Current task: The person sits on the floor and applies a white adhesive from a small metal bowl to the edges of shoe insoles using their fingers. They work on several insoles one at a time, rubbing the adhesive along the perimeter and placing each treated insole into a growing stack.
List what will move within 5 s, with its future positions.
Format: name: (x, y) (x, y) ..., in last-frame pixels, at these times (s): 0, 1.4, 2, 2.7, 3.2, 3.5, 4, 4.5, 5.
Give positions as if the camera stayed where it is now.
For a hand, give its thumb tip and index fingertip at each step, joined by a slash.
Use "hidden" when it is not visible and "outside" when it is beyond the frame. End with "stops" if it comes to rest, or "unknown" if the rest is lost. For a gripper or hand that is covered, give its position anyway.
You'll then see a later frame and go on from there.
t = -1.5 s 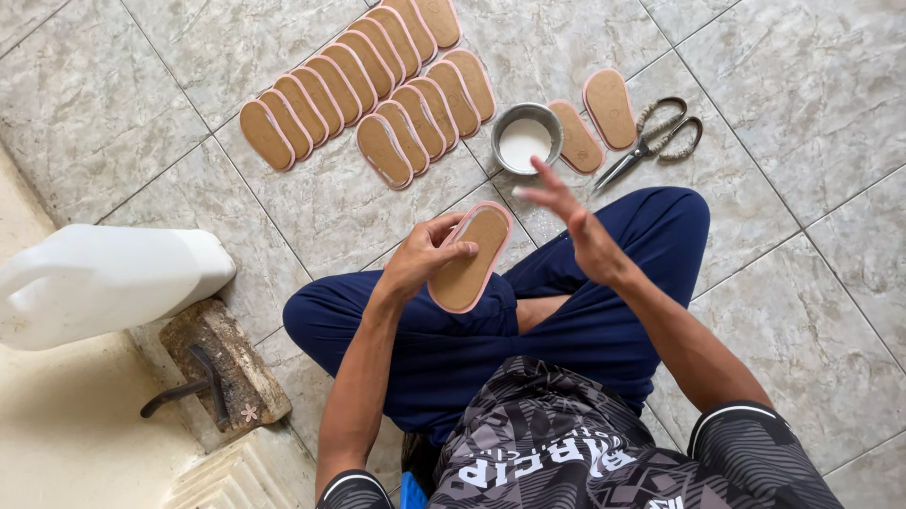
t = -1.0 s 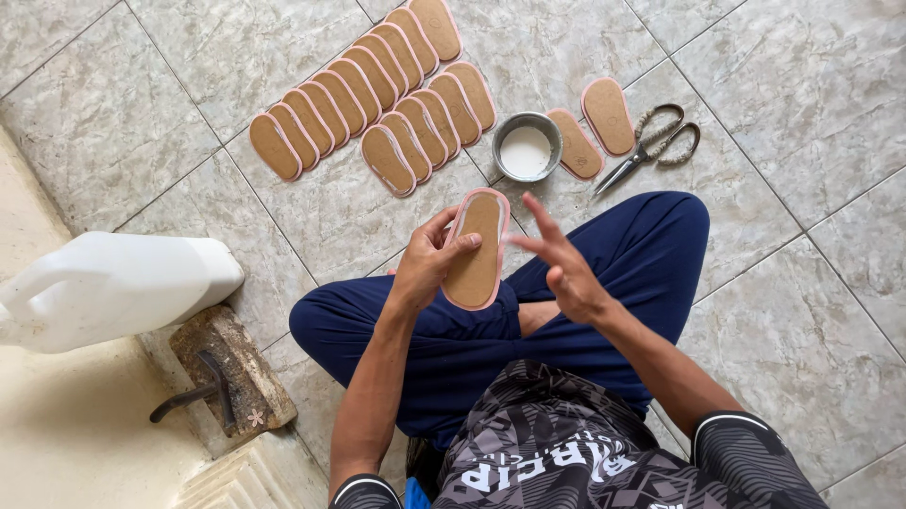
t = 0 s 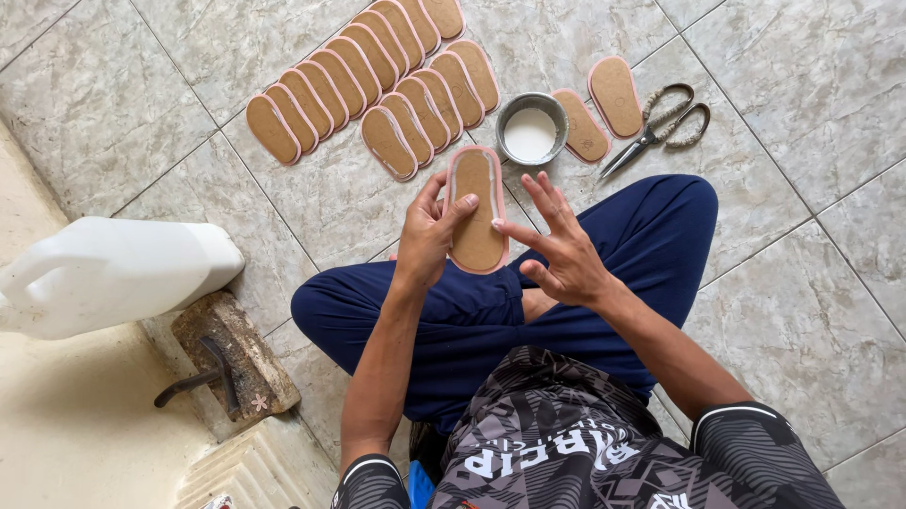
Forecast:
tan insole with pink edge: (477, 211) (420, 210) (450, 197) (444, 193) (456, 202) (465, 203) (475, 199) (453, 185) (464, 194)
left hand: (470, 197)/(467, 170) (406, 209)/(402, 195) (431, 190)/(431, 173) (425, 195)/(415, 171) (439, 208)/(430, 197) (445, 214)/(435, 203) (460, 209)/(448, 208) (445, 201)/(435, 204) (464, 203)/(452, 179)
right hand: (522, 272)/(497, 229) (520, 174)/(537, 141) (548, 240)/(505, 202) (514, 257)/(491, 210) (535, 223)/(515, 166) (523, 232)/(504, 181) (518, 232)/(501, 184) (500, 277)/(477, 232) (510, 219)/(496, 165)

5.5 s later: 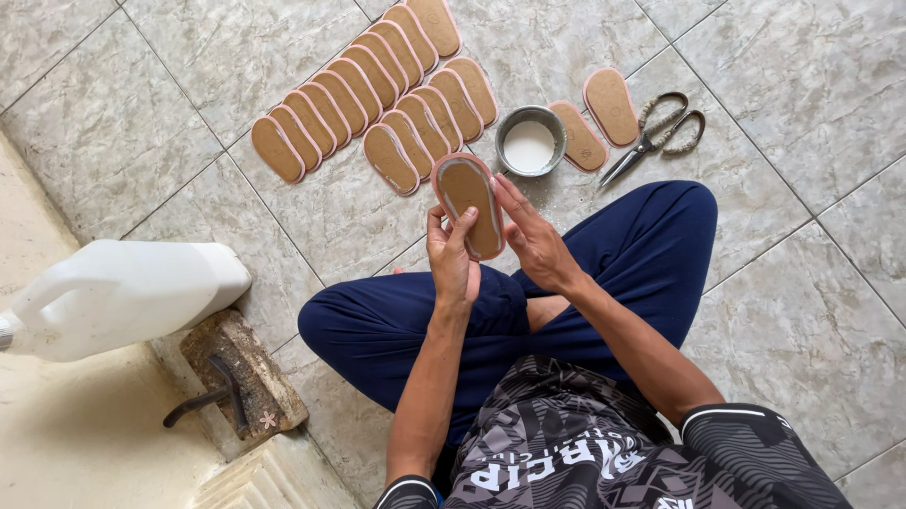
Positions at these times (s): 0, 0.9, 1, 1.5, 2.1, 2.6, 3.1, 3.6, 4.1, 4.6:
tan insole with pink edge: (469, 206) (436, 238) (441, 234) (459, 225) (472, 238) (449, 204) (477, 222) (484, 224) (462, 203) (434, 204)
left hand: (467, 211)/(453, 201) (430, 234)/(427, 223) (433, 228)/(432, 215) (454, 212)/(454, 199) (471, 224)/(472, 203) (434, 199)/(427, 181) (472, 233)/(469, 223) (479, 237)/(471, 229) (461, 218)/(451, 213) (440, 213)/(426, 209)
right hand: (510, 230)/(496, 185) (513, 176)/(531, 141) (522, 189)/(540, 155) (568, 199)/(530, 189) (560, 209)/(491, 196) (549, 230)/(510, 205) (535, 218)/(514, 179) (544, 197)/(513, 163) (517, 256)/(506, 214) (505, 261)/(508, 222)

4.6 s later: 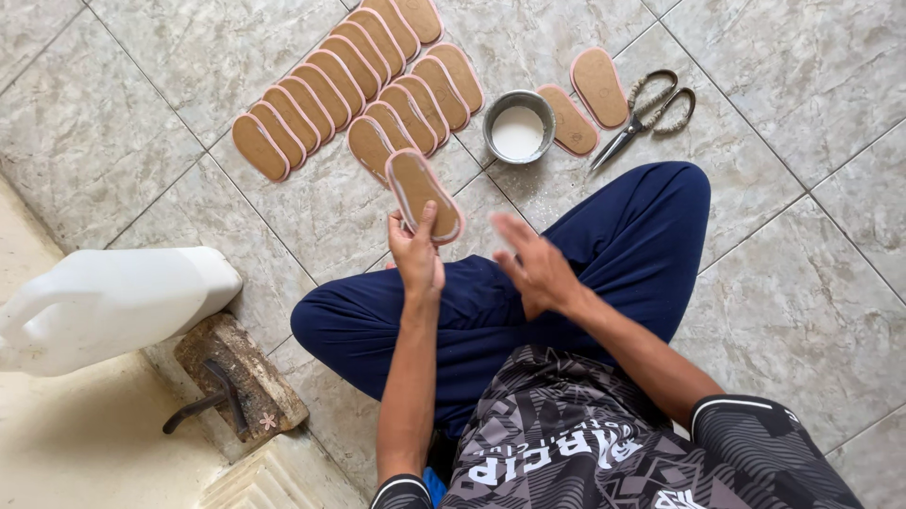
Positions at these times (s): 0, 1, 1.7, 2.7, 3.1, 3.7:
tan insole with pink edge: (423, 197) (434, 202) (445, 210) (401, 207) (462, 228) (455, 206)
left hand: (430, 205)/(415, 201) (437, 208)/(426, 197) (442, 216)/(437, 194) (391, 223)/(390, 215) (452, 244)/(457, 230) (456, 225)/(454, 214)
right hand: (497, 251)/(500, 211) (511, 228)/(570, 196) (511, 227)/(475, 206) (483, 210)/(495, 183) (540, 201)/(490, 178) (510, 242)/(488, 199)

